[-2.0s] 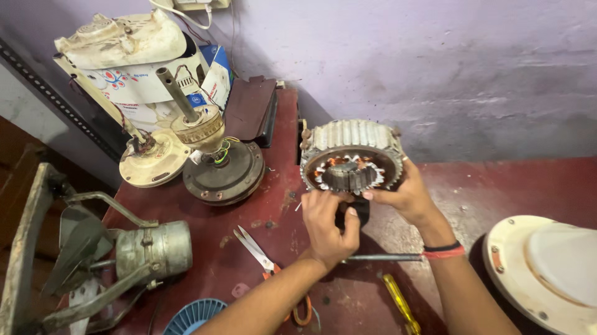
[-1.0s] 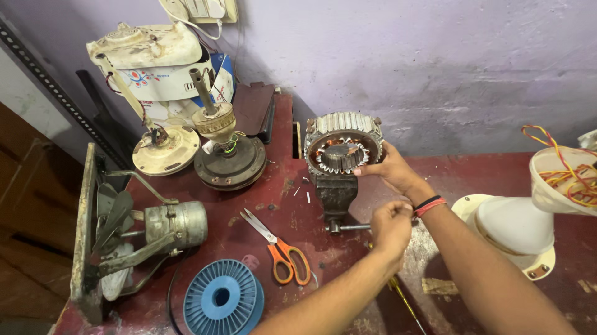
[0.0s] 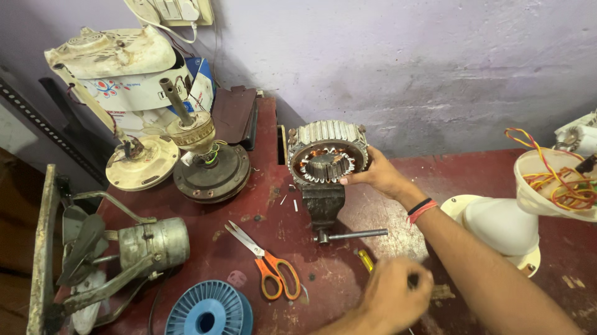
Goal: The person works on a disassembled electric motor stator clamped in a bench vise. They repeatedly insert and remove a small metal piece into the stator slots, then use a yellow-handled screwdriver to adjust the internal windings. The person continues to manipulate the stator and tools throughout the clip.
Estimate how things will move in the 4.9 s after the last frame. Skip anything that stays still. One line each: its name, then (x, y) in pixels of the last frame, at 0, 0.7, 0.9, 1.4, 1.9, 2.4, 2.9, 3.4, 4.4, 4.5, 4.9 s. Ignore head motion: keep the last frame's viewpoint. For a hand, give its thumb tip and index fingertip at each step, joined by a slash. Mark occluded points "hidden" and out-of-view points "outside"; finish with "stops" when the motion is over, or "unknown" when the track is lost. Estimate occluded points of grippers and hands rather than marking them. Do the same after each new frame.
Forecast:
left hand: (429, 277)/(426, 278) (350, 214)/(333, 202) (371, 206)/(361, 205) outside (325, 234)/(320, 215) (334, 198)/(335, 188) (329, 198)/(333, 186) (328, 198)/(334, 186) (337, 208)/(349, 190) (338, 209)/(351, 192) (341, 210)/(351, 195)
right hand: (343, 181)/(349, 149) (347, 183)/(346, 151) (348, 180)/(349, 150) (349, 182)/(348, 153) (348, 183)/(349, 152) (354, 191)/(384, 165) (344, 182)/(348, 149) (346, 183)/(352, 150) (343, 232)/(363, 216) (344, 239)/(360, 223) (352, 234)/(355, 228)

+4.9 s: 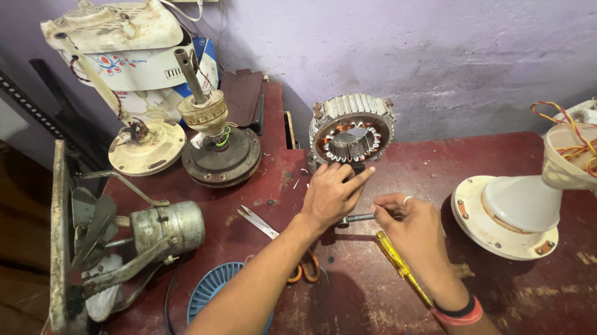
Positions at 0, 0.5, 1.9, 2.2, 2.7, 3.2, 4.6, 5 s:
thin metal winding wire: (372, 206) (363, 159) (365, 159) (363, 145) (361, 143) (363, 159) (349, 150) (346, 161)
left hand: (362, 185)/(373, 169) (338, 169)/(337, 160) (347, 169)/(342, 159) (343, 173)/(345, 155) (342, 175)/(346, 153) (346, 179)/(349, 152) (313, 111)/(335, 115) (313, 113)/(336, 119)
right hand: (376, 208)/(377, 203) (366, 158)/(364, 152) (370, 159)/(370, 162) (364, 147)/(368, 149) (362, 145)/(367, 150) (366, 160)/(368, 157) (351, 152)/(359, 149) (347, 162)/(350, 158)

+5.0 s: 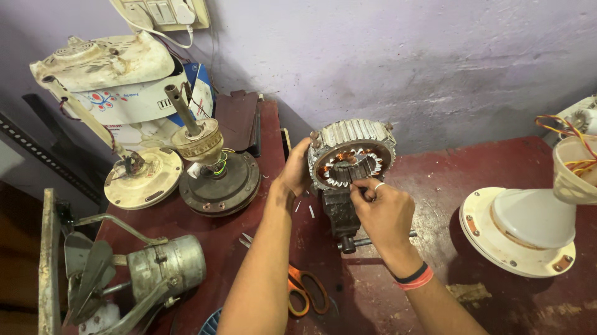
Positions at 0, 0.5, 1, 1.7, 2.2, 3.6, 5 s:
thin metal winding wire: (353, 185) (352, 188) (367, 181) (361, 177) (359, 188) (371, 206) (345, 200)
left hand: (315, 135)/(338, 140) (314, 138)/(333, 141) (309, 133)/(326, 133) (306, 133)/(323, 134) (308, 134)/(315, 133) (308, 135)/(328, 134) (347, 204)/(346, 204)
right hand: (354, 186)/(357, 182) (354, 191)/(357, 188) (371, 183)/(372, 184) (362, 178)/(363, 179) (359, 191)/(360, 194) (374, 208)/(374, 210) (362, 191)/(359, 158)

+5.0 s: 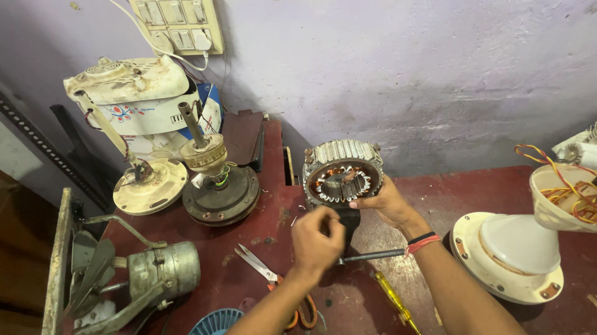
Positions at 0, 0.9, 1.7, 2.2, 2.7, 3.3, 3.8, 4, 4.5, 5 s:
thin metal winding wire: (334, 214) (363, 203) (371, 218) (374, 228) (371, 247) (382, 225) (371, 248) (376, 250) (367, 204) (365, 199)
left hand: (335, 218)/(335, 217) (370, 206)/(359, 213) (380, 223)/(371, 232) (381, 229)/(372, 238) (381, 244)/(375, 245) (345, 220)/(353, 212) (357, 227)/(370, 207) (356, 225)/(368, 207) (338, 217)/(342, 204) (345, 226)/(360, 202)
right hand: (352, 207)/(351, 177) (364, 186)/(355, 173) (355, 200)/(354, 174) (355, 201)/(354, 172) (357, 202)/(353, 172) (380, 228)/(382, 219) (375, 253)/(370, 247) (377, 256)/(375, 250) (372, 206)/(369, 201) (373, 196)/(368, 200)

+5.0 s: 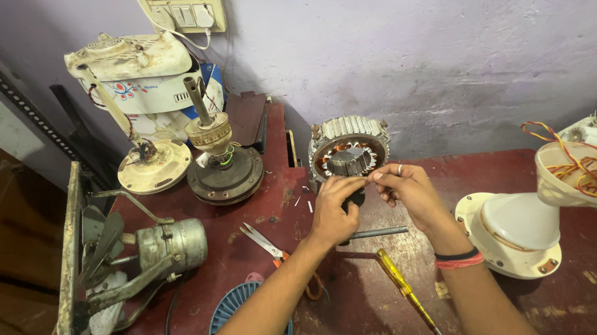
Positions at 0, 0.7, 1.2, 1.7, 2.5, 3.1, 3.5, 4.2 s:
thin metal winding wire: (369, 178) (358, 176) (356, 174) hidden hidden (354, 177) (354, 167) hidden
left hand: (350, 204)/(365, 181) (346, 189)/(347, 168) (350, 190)/(349, 177) (349, 187)/(349, 177) (350, 184)/(346, 167) stops
right hand: (378, 175)/(372, 179) (365, 190)/(361, 175) (361, 190)/(359, 170) (377, 180)/(391, 162) (361, 180)/(365, 147) (362, 178)/(365, 183) (355, 168)/(356, 174) (374, 322)/(380, 325)

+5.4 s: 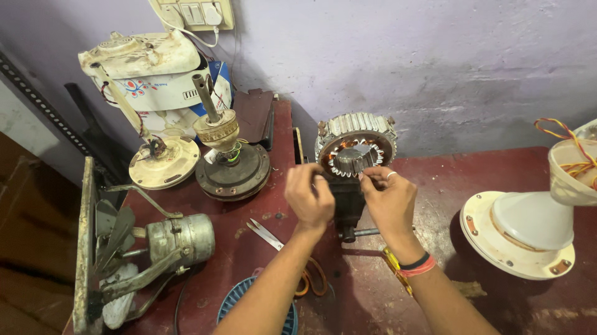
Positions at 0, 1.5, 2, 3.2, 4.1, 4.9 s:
left hand: (317, 177)/(319, 172) (316, 131)/(334, 130) (315, 134)/(332, 132) (318, 135)/(335, 134) (280, 136)/(290, 138) (386, 191)/(370, 189)
right hand: (363, 175)/(364, 172) (365, 176)/(368, 178) (368, 175)/(370, 179) (364, 178)/(365, 149) (369, 179)/(369, 147) (371, 176)/(368, 145)

